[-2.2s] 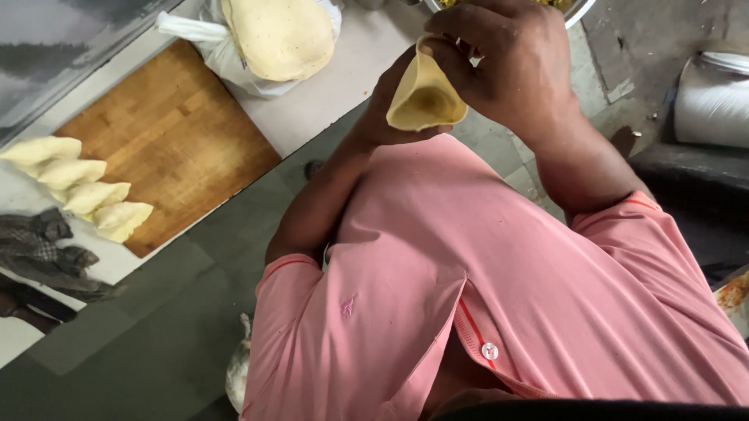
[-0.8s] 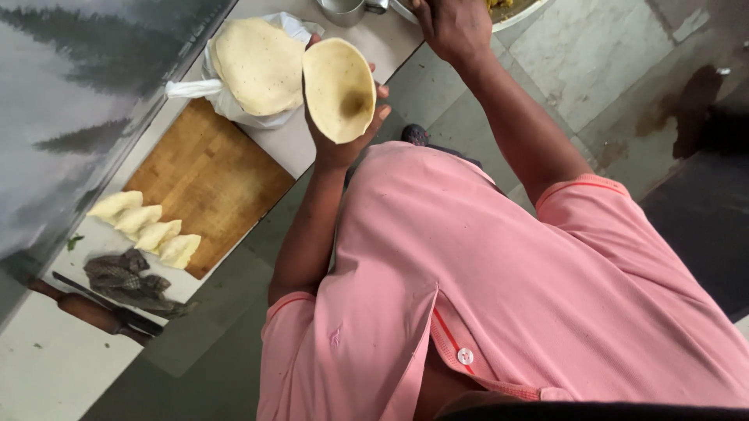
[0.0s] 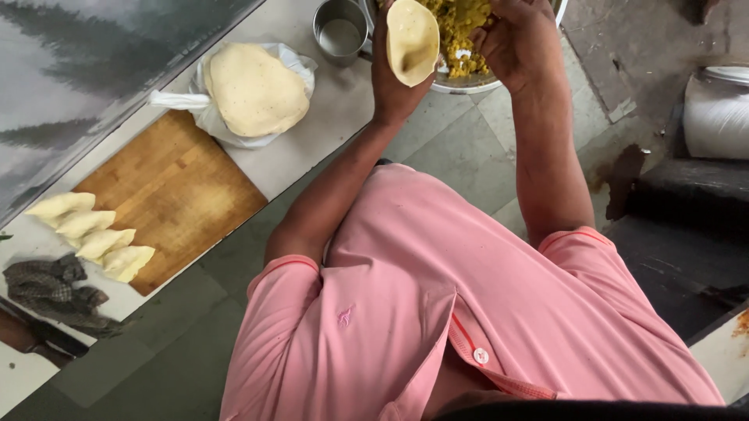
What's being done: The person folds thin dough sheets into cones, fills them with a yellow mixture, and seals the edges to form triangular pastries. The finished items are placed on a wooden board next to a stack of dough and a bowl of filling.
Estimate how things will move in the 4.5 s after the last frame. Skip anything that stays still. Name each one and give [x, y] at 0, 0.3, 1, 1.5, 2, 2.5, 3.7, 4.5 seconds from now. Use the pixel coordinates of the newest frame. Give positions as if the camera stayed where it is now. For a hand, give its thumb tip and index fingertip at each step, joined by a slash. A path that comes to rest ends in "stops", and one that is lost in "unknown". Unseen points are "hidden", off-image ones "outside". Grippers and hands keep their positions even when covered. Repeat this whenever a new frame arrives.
dough cone pastry (samosa): [412, 42] [402, 27] [408, 33] [400, 28] [414, 46] [406, 48] [335, 101] [325, 93]
handful of yellow filling: [470, 14] [421, 17] [408, 36] [399, 31] [416, 55] [413, 50] [339, 111] [327, 102]
left hand: [436, 56]/[388, 7] [437, 41]/outside [434, 48]/outside [435, 50]/outside [451, 71]/[378, 1] [443, 92]/[377, 8] [375, 114]/[278, 82] [367, 103]/[282, 62]
right hand: outside [414, 32]/[414, 3] [481, 21]/[483, 5] [442, 55]/[443, 28] [424, 70]/[423, 32] [412, 93]/[406, 73] [373, 50]/[351, 35] [370, 109]/[346, 75]

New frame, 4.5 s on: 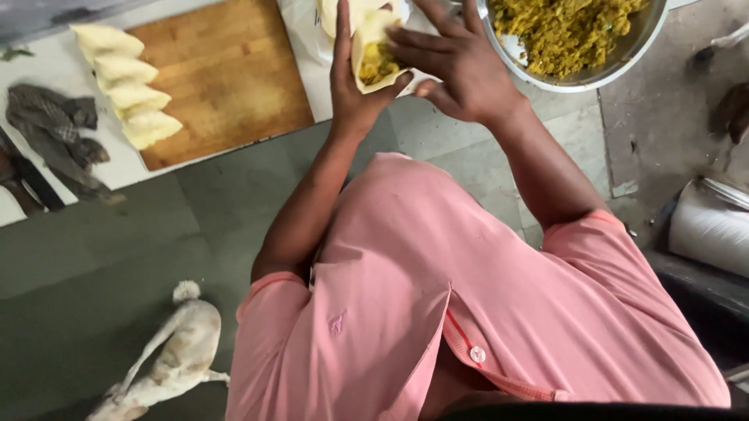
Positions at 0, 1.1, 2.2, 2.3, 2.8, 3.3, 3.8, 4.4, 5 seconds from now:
dough cone pastry (samosa): [377, 54] [417, 57] [444, 47] [455, 52] [450, 71] [475, 101] [478, 116] [515, 115] [490, 136]
handful of yellow filling: [376, 63] [415, 64] hidden hidden hidden hidden hidden hidden hidden
left hand: [414, 80]/[347, 4] [417, 82]/[409, 53] [445, 56]/[441, 21] [451, 63]/[451, 24] [467, 106]/[460, 47] [469, 136]/[476, 70] [468, 142]/[499, 92] [494, 135]/[531, 120] [465, 134]/[511, 127]
right hand: [421, 83]/[405, 43] [421, 77]/[413, 51] [451, 56]/[452, 36] [453, 69]/[463, 42] [458, 82]/[474, 58] [479, 111]/[504, 88] [478, 113]/[506, 98] [533, 109]/[540, 110] [489, 134]/[524, 133]

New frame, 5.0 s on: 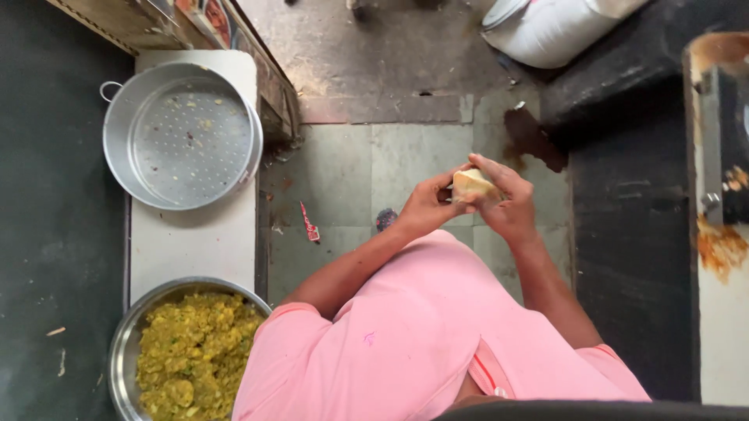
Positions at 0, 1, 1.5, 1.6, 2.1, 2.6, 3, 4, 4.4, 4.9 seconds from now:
dough cone pastry (samosa): [474, 186] [568, 70] outside outside outside outside outside outside outside outside
left hand: [470, 205]/[467, 164] [561, 97]/[547, 47] outside outside outside outside outside outside outside outside
right hand: [472, 189]/[474, 160] [602, 78]/[596, 41] outside outside outside outside outside outside outside outside

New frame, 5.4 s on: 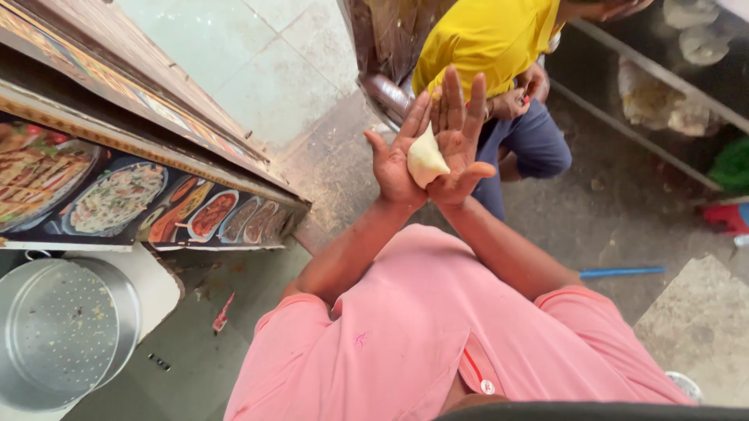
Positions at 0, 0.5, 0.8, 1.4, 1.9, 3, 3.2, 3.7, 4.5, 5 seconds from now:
dough cone pastry (samosa): [425, 158] [384, 145] [383, 141] [407, 133] [436, 166] [443, 191] [428, 197] [404, 221] [393, 237] [394, 238]
left hand: [357, 129]/[427, 94] [318, 140]/[375, 85] [311, 141]/[367, 84] [352, 101]/[421, 89] [426, 117]/[475, 137] [431, 190]/[433, 197] [416, 205]/[414, 213] [403, 241]/[379, 206] [399, 246]/[381, 223] [402, 246]/[382, 225]
right hand: [494, 171]/[477, 80] [474, 110]/[426, 41] [458, 124]/[417, 55] [479, 119]/[456, 47] [467, 161]/[468, 118] [449, 201]/[464, 173] [437, 203]/[451, 175] [418, 226]/[412, 199] [410, 239]/[412, 239] [412, 242]/[405, 239]

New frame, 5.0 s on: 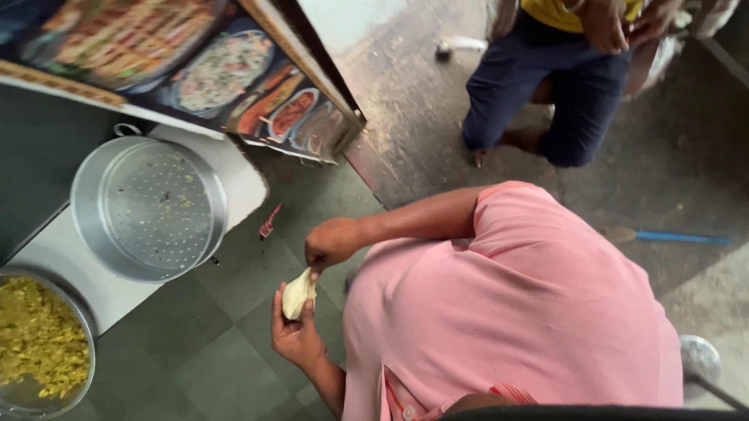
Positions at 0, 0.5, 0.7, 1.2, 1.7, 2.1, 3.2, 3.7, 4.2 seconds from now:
dough cone pastry (samosa): [298, 294] [288, 314] [288, 332] outside [299, 397] [307, 414] outside outside outside
left hand: [308, 300]/[280, 291] [309, 308]/[279, 305] [306, 316]/[275, 320] [338, 355]/[303, 403] [350, 374]/[344, 411] [480, 400]/[492, 387] outside outside outside
right hand: [316, 284]/[314, 273] [313, 299]/[309, 291] [318, 310]/[299, 300] [339, 363]/[309, 389] [356, 343]/[334, 362] [342, 347]/[332, 354] outside unknown

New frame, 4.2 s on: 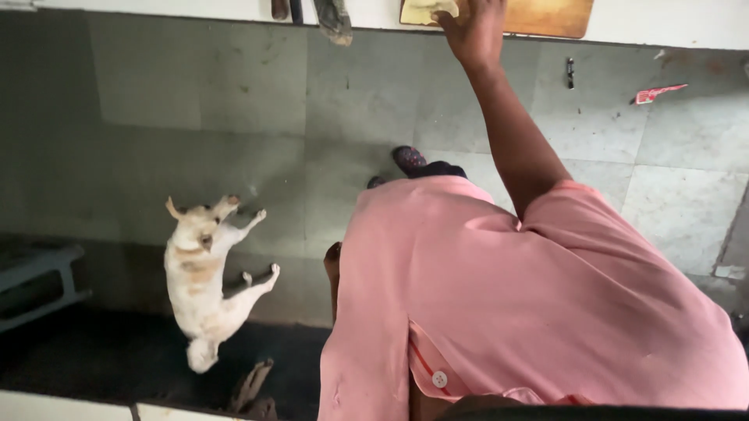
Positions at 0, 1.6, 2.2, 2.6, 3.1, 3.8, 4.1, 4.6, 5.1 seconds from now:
dough cone pastry (samosa): [428, 9] [590, 115] stops
half-round dough sheet: hidden hidden outside [688, 121] [699, 161] [606, 123] [616, 120] [657, 123] [665, 94]
left hand: [365, 230]/[368, 242] [490, 188]/[481, 186] [564, 136]/[561, 127] [703, 81]/[725, 83] [612, 97]/[631, 127] [593, 84]/[632, 95] [584, 98]/[631, 93] [621, 84]/[697, 89] [613, 64]/[694, 55]
right hand: [442, 14]/outside [683, 73]/[692, 70] outside [730, 156]/outside [702, 155]/[703, 160] unknown

